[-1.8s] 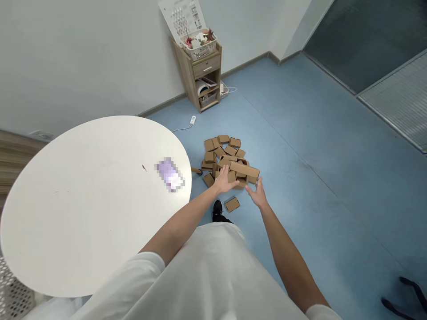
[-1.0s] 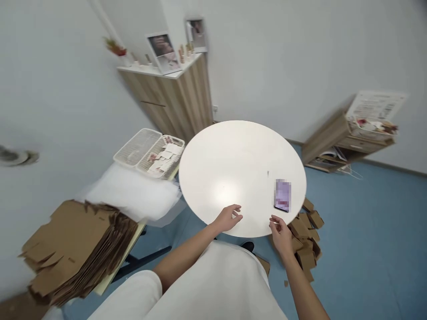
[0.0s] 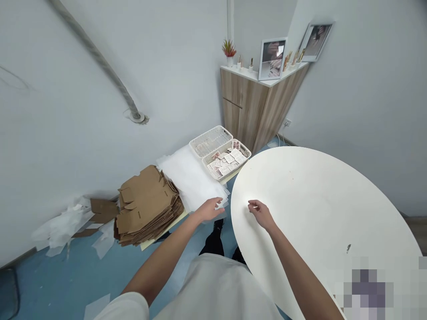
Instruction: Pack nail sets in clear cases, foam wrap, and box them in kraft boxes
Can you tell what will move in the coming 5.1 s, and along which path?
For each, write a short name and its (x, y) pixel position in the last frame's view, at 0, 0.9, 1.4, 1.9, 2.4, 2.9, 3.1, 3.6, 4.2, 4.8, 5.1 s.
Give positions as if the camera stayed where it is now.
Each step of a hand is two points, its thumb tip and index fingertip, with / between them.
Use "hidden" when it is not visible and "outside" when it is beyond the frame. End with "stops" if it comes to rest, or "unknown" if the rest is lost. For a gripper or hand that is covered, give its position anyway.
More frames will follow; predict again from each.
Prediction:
white card of reddish press-on nails: (237, 145) (234, 142) (233, 142) (230, 152) (259, 198) (284, 239) (287, 239) (271, 225) (251, 201) (247, 191) (247, 190)
left hand: (225, 209)/(224, 200) (236, 154)/(234, 145) unknown
right hand: (250, 207)/(249, 203) (236, 155)/(238, 150) (237, 154)/(239, 148) (237, 159)/(241, 156) (260, 206)/(264, 205) (290, 245)/(289, 242) (291, 249)/(291, 244) (276, 235)/(282, 230) (249, 211)/(256, 201) (245, 198)/(249, 192) (243, 201)/(250, 194)

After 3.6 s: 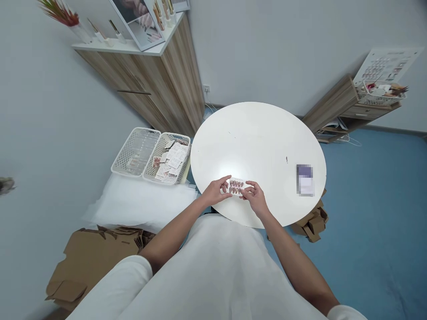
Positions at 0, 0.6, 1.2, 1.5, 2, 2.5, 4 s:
white card of reddish press-on nails: (236, 188) (212, 180) (206, 172) (205, 172) (202, 167) stops
left hand: (231, 196)/(231, 177) (211, 188)/(210, 173) (204, 182)/(204, 173) (203, 183)/(203, 174) (201, 180)/(201, 171) (200, 180)/(201, 170) (166, 219)/(160, 206)
right hand: (243, 191)/(246, 183) (217, 188)/(217, 176) (209, 179)/(209, 172) (209, 183)/(210, 173) (202, 183)/(205, 173) (202, 183)/(205, 172) (195, 197)/(189, 189)

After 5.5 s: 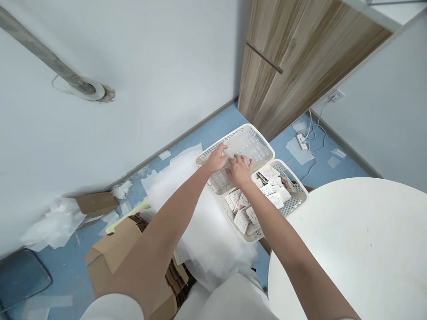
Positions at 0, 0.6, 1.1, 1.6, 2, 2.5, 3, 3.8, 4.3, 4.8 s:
clear hinged plastic case: (229, 161) (227, 172) (241, 312) outside outside outside outside outside outside outside
left hand: (224, 158)/(228, 147) (223, 168)/(219, 154) (235, 289)/(228, 258) outside outside outside outside outside outside outside
right hand: (227, 169)/(228, 161) (238, 172)/(237, 166) outside/(259, 289) outside outside outside outside outside outside outside

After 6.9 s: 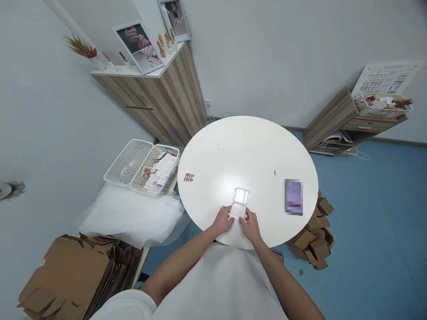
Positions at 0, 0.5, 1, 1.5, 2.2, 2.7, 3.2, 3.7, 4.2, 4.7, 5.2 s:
white card of reddish press-on nails: (189, 177) (189, 177) (189, 177) (190, 178) (206, 196) (238, 215) (238, 210) (239, 212) (239, 211) (237, 213) (235, 214)
left hand: (233, 218)/(234, 209) (222, 212)/(222, 201) (187, 185)/(185, 172) (187, 185)/(189, 174) (200, 202)/(204, 189) (232, 222)/(234, 207) (232, 217)/(235, 203) (231, 218)/(235, 204) (231, 217)/(230, 206) (232, 213)/(232, 208) (229, 213)/(228, 209)
right hand: (242, 218)/(244, 209) (239, 212)/(244, 200) (194, 189)/(198, 178) (195, 185)/(197, 174) (211, 205)/(214, 189) (243, 224)/(244, 208) (243, 219)/(243, 205) (245, 221)/(244, 206) (246, 220)/(249, 208) (242, 217)/(246, 208) (247, 210)/(245, 206)

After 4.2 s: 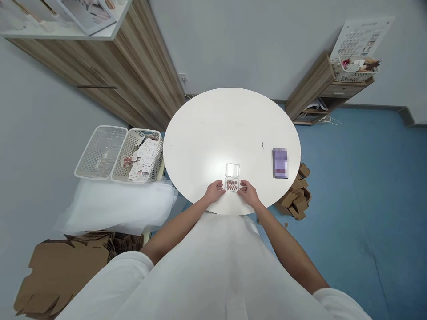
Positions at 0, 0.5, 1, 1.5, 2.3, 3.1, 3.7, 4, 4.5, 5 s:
white card of reddish press-on nails: (232, 185) (230, 187) (229, 187) (229, 190) (232, 187) (237, 186) (200, 176) (177, 167) (172, 158) (174, 159)
clear hinged plastic case: (232, 181) (230, 184) (229, 183) (229, 186) (232, 186) (237, 185) (200, 176) (177, 167) (172, 158) (174, 159)
left hand: (225, 191)/(222, 182) (226, 188)/(225, 184) (223, 187)/(222, 184) (222, 188)/(222, 184) (224, 184)/(225, 182) (235, 192)/(232, 200) (200, 186)/(192, 175) (176, 172)/(171, 164) (175, 165)/(170, 159) (176, 173)/(169, 167)
right hand: (239, 191)/(240, 181) (235, 189)/(238, 181) (240, 181)/(237, 178) (240, 177)/(237, 174) (240, 189)/(239, 183) (243, 189)/(243, 183) (205, 178)/(209, 172) (179, 171)/(184, 163) (173, 163)/(173, 160) (178, 170)/(187, 158)

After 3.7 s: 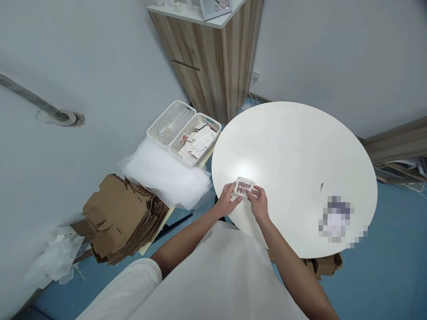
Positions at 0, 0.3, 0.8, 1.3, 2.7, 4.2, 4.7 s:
white card of reddish press-on nails: (244, 187) (225, 166) (223, 155) stops
clear hinged plastic case: (244, 187) (225, 166) (223, 155) stops
white foam wrap sheet: hidden hidden hidden hidden (157, 167) (170, 173) (244, 190)
left hand: (241, 197)/(236, 181) (223, 171)/(219, 160) (222, 163)/(219, 154) (221, 171)/(215, 161) (171, 171)/(172, 173) (170, 169)/(161, 163) (235, 188)/(229, 172)
right hand: (248, 192)/(253, 187) (226, 172)/(231, 165) (222, 160)/(223, 157) (224, 168)/(235, 160) (168, 185)/(168, 178) (195, 168)/(191, 165) (266, 206)/(267, 190)

